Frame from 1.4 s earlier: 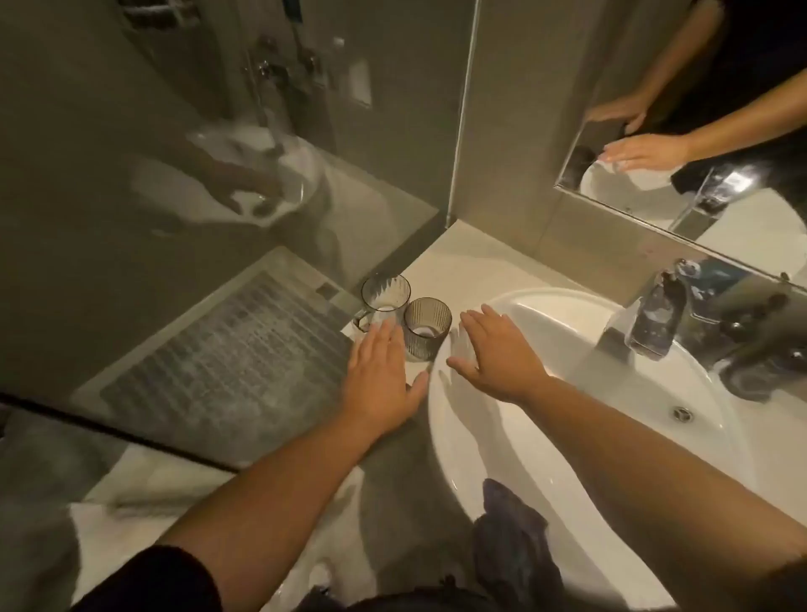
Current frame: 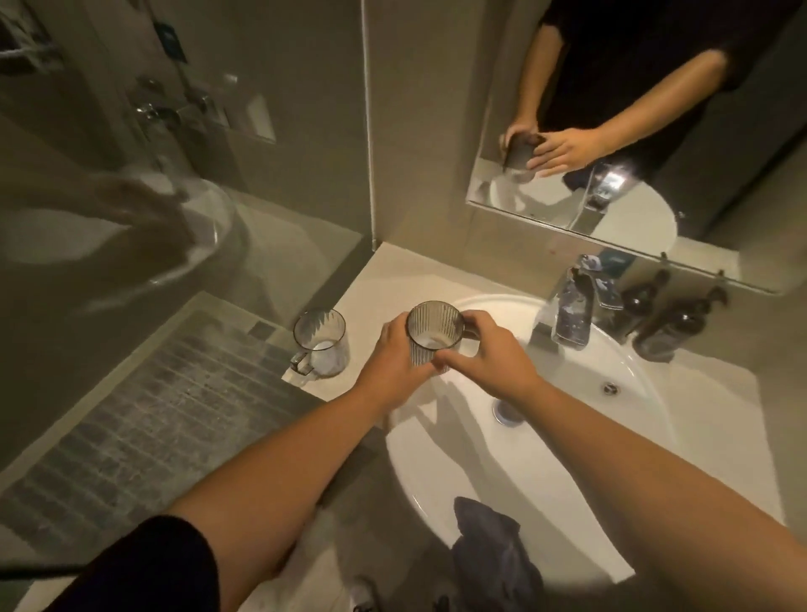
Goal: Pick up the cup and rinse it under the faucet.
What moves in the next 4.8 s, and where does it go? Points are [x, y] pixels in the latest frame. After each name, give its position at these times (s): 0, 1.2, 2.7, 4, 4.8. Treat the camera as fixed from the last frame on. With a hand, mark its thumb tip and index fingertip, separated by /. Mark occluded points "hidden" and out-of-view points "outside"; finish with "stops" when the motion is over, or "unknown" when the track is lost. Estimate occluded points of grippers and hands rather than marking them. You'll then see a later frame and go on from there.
small dark ribbed cup: [434, 332] [544, 369] [534, 379] [530, 402] [524, 386]
chrome faucet lever: [605, 288] [590, 268] [576, 272] [586, 265] [583, 273]
left hand: [448, 362]/[413, 313] [554, 398]/[531, 345] [543, 405]/[522, 352] [515, 363]/[531, 386] [519, 362]/[532, 379]
right hand: [434, 355]/[456, 318] [590, 269]/[577, 266] [580, 281]/[576, 279] [537, 379]/[541, 397] [581, 323]/[575, 275]

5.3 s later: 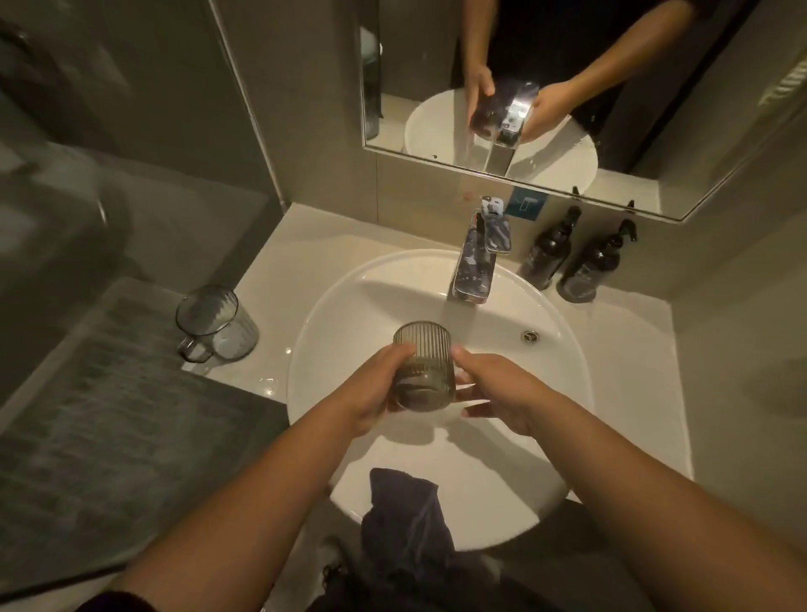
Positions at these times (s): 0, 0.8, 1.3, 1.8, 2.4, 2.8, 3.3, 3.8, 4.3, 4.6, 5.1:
small dark ribbed cup: [424, 366] [292, 261] [304, 277] [285, 279] stops
large clear mug with handle: [217, 326] [217, 326] [217, 326] [217, 326] [216, 327] [176, 267] [371, 300] [453, 322] [454, 323] [453, 331] [450, 340]
chrome faucet lever: [496, 230] [496, 230] [496, 230] [496, 230] [496, 230] [496, 230] [489, 218] [490, 212] [502, 211] stops
left hand: [416, 345]/[427, 354] [284, 292]/[269, 235] [286, 299]/[272, 263] [215, 313]/[184, 276] [193, 345]/[199, 348] [155, 292]/[167, 312] [346, 309]/[342, 327] [427, 328]/[419, 346] [428, 330]/[417, 348] [423, 332]/[414, 349] [423, 317]/[423, 330]
right hand: [451, 346]/[439, 367] [278, 291]/[290, 235] [298, 295]/[308, 257] [279, 316]/[282, 278] [246, 354]/[269, 344] [265, 369]/[284, 371] [486, 267]/[481, 216] [501, 228]/[481, 210] [494, 254]/[513, 178] [457, 380]/[494, 311] [441, 340]/[447, 322]

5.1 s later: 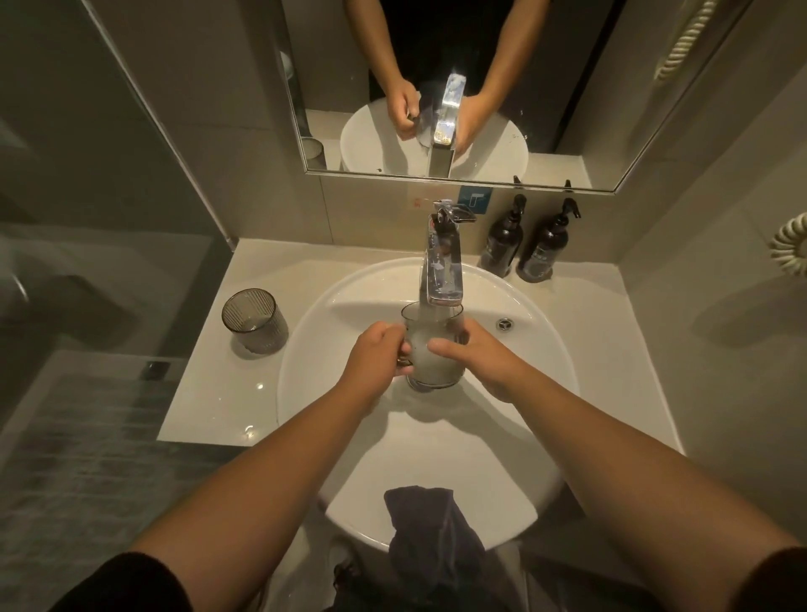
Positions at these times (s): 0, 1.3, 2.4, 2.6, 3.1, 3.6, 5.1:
large clear mug with handle: [432, 346] [422, 339] [428, 339] [421, 343] [386, 357] [348, 345] [225, 396]
chrome faucet lever: [455, 212] [455, 212] [449, 216] [450, 225] [455, 236] stops
left hand: [402, 330]/[405, 342] [412, 316]/[429, 325] [422, 324]/[438, 336] [416, 327]/[428, 339] [374, 325]/[387, 342] [362, 382]/[307, 308] [184, 401]/[177, 386]
right hand: [425, 348]/[425, 328] [452, 331]/[439, 321] [457, 262]/[446, 256] [454, 279]/[446, 288] [439, 346]/[435, 359] [329, 357]/[346, 324] [244, 411]/[243, 347]

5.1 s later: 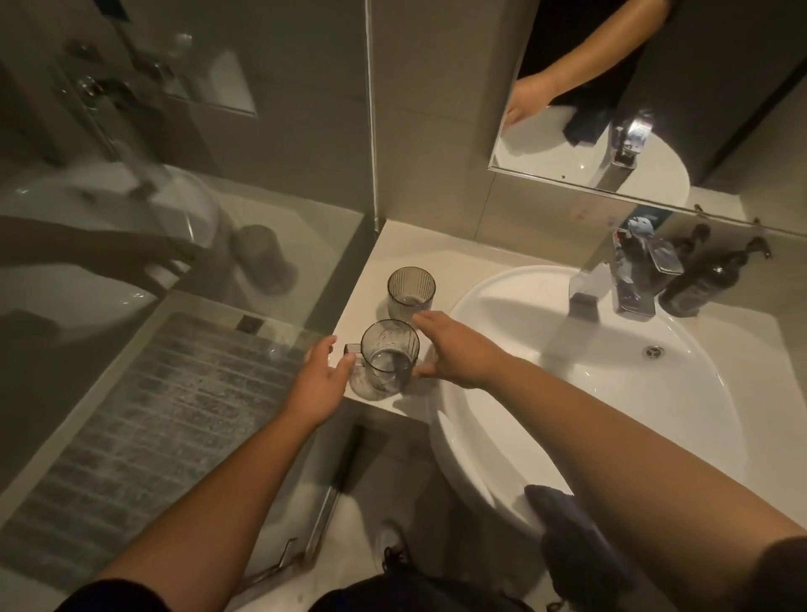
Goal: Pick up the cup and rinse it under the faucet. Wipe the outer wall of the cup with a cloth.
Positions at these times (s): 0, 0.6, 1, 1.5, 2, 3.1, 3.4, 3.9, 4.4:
large clear mug with handle: [386, 358] [387, 359] [387, 359] [387, 359] [384, 354] [422, 331] [521, 325] [623, 340] [619, 311]
dark purple cloth: [577, 540] [556, 526] [547, 519] [569, 480] [398, 351] [456, 362] [540, 370] [696, 414] [596, 364]
left hand: [350, 355]/[339, 340] [484, 479]/[472, 466] [497, 480]/[481, 465] [402, 450]/[403, 431] [353, 356]/[350, 335] [377, 280]/[437, 312] [489, 259]/[521, 269] [633, 295]/[645, 231] [620, 211]/[657, 237]
right hand: [412, 375]/[412, 317] [561, 577]/[566, 523] [572, 563]/[562, 508] [589, 516]/[574, 484] [412, 366]/[395, 346] [449, 385]/[450, 368] [543, 411]/[507, 361] [715, 490]/[641, 390] [546, 364]/[524, 297]

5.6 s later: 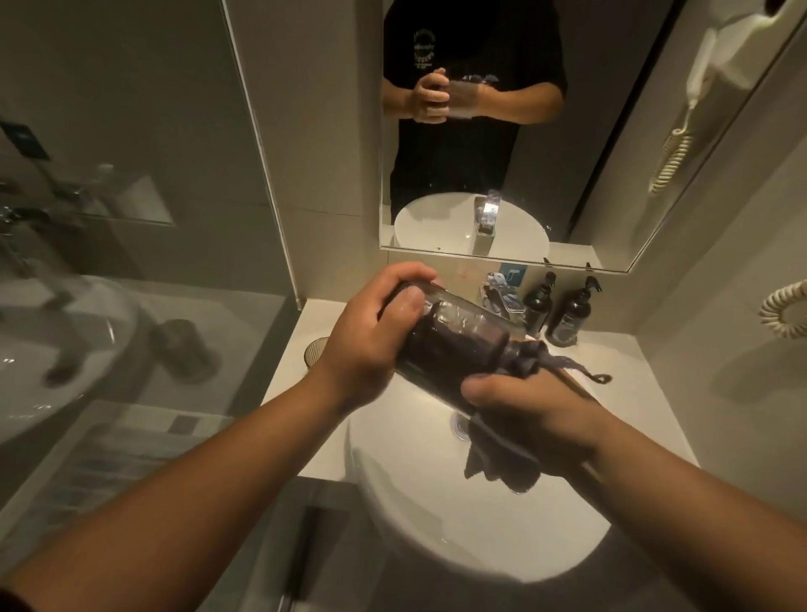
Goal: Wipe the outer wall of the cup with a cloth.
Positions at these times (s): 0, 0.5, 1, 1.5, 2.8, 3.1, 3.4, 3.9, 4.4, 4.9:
large clear mug with handle: [454, 347] [474, 341] [478, 341] [472, 332] [472, 380] [470, 376] [433, 332] [437, 303] [433, 301] [449, 310]
dark purple cloth: [492, 397] [504, 391] [517, 384] [487, 385] [533, 393] [527, 366] [581, 286] [471, 310] [460, 334] [504, 303]
left hand: [420, 287]/[442, 273] [444, 268]/[469, 280] [450, 286]/[455, 267] [443, 264]/[472, 278] [515, 353]/[504, 355] [514, 354]/[509, 348] [418, 298]/[438, 307] [435, 281]/[474, 289] [421, 269]/[472, 281] [435, 271]/[465, 282]

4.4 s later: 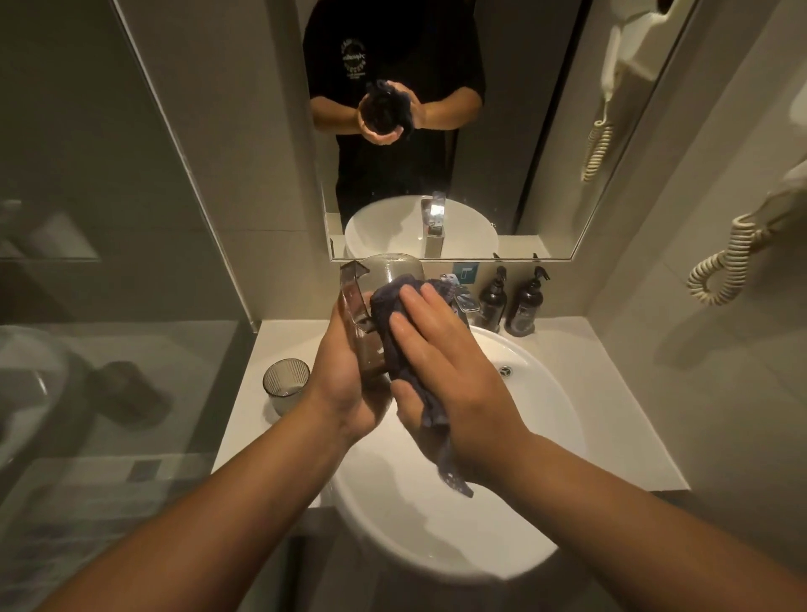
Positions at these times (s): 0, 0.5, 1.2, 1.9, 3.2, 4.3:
large clear mug with handle: [382, 315] [401, 320] [405, 316] [410, 307] [419, 286] [401, 281]
dark purple cloth: [410, 347] [451, 310] [440, 309] [466, 299] [482, 270] [434, 305]
left hand: [364, 285]/[419, 289] [381, 284]/[414, 290] [380, 283]/[422, 279] [382, 273]/[437, 276] [380, 230]/[445, 244] [369, 235]/[422, 255]
right hand: [394, 364]/[394, 309] [427, 288]/[441, 238] [434, 324]/[436, 268] [456, 295]/[467, 233] [467, 259]/[474, 205] [432, 329]/[427, 270]

